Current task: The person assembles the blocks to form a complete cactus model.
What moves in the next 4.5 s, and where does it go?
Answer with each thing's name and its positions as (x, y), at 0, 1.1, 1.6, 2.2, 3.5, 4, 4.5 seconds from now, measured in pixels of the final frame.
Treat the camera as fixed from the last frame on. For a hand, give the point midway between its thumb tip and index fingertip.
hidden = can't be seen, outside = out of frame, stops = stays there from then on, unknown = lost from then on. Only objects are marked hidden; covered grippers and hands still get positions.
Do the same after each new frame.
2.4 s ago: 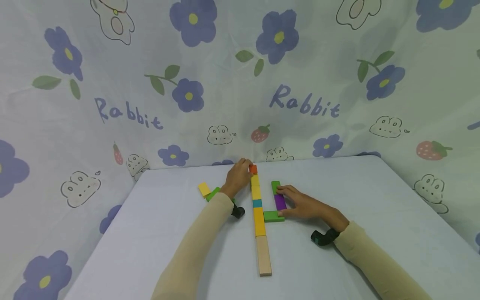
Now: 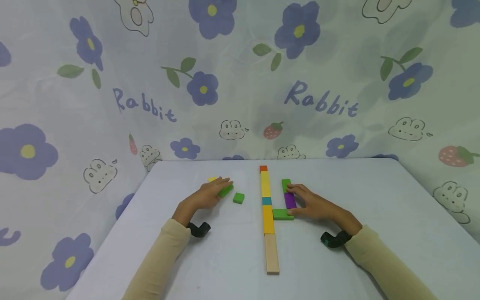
long green block: (226, 191) (238, 218) (238, 204) (244, 201) (253, 200) stops
small green square block: (239, 197) (239, 197) (237, 182) stops
left hand: (220, 192) (237, 222) (237, 207) (237, 204) (242, 202) stops

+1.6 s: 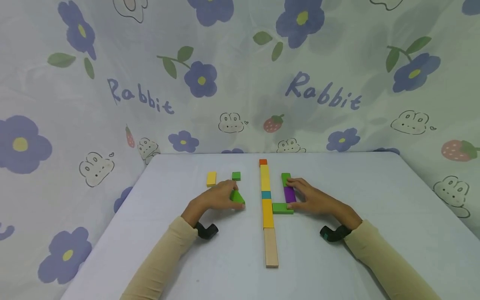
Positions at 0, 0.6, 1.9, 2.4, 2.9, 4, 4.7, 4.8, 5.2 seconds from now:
long green block: (237, 197) (243, 195) (252, 194) stops
left hand: (236, 201) (236, 198) (242, 196) (242, 196) (243, 197) (209, 173) (205, 175) (205, 177) (206, 183)

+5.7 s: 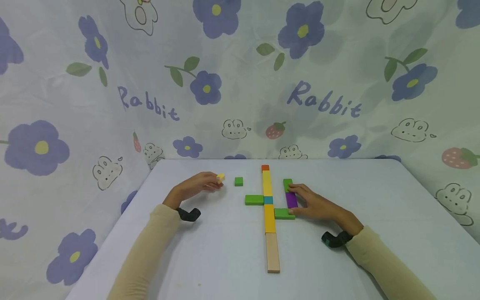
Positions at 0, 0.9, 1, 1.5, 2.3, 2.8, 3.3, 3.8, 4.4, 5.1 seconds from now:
short yellow block: (221, 178) (243, 186) stops
left hand: (215, 183) (239, 187) stops

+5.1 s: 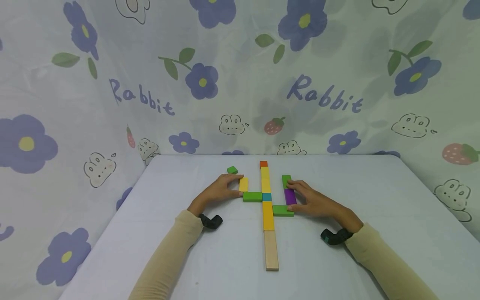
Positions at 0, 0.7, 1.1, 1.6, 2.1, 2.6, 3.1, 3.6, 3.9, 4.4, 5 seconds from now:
left hand: (239, 186) (239, 187) (239, 186) (236, 177) (216, 166) (221, 168) (224, 171) (225, 172) (225, 172) (227, 171) (232, 169)

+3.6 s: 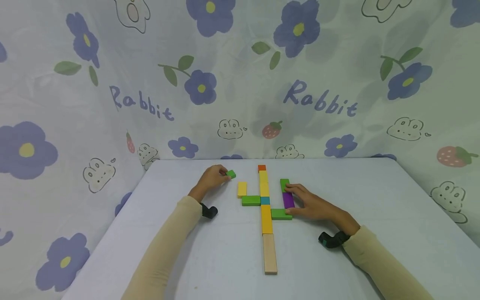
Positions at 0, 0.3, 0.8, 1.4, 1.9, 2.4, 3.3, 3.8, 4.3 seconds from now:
small green square block: (231, 174) (231, 173) (234, 174) (237, 172) (242, 176) stops
left hand: (223, 176) (223, 176) (226, 175) (230, 173) (235, 176) (236, 178) (236, 180) (237, 179) (238, 191)

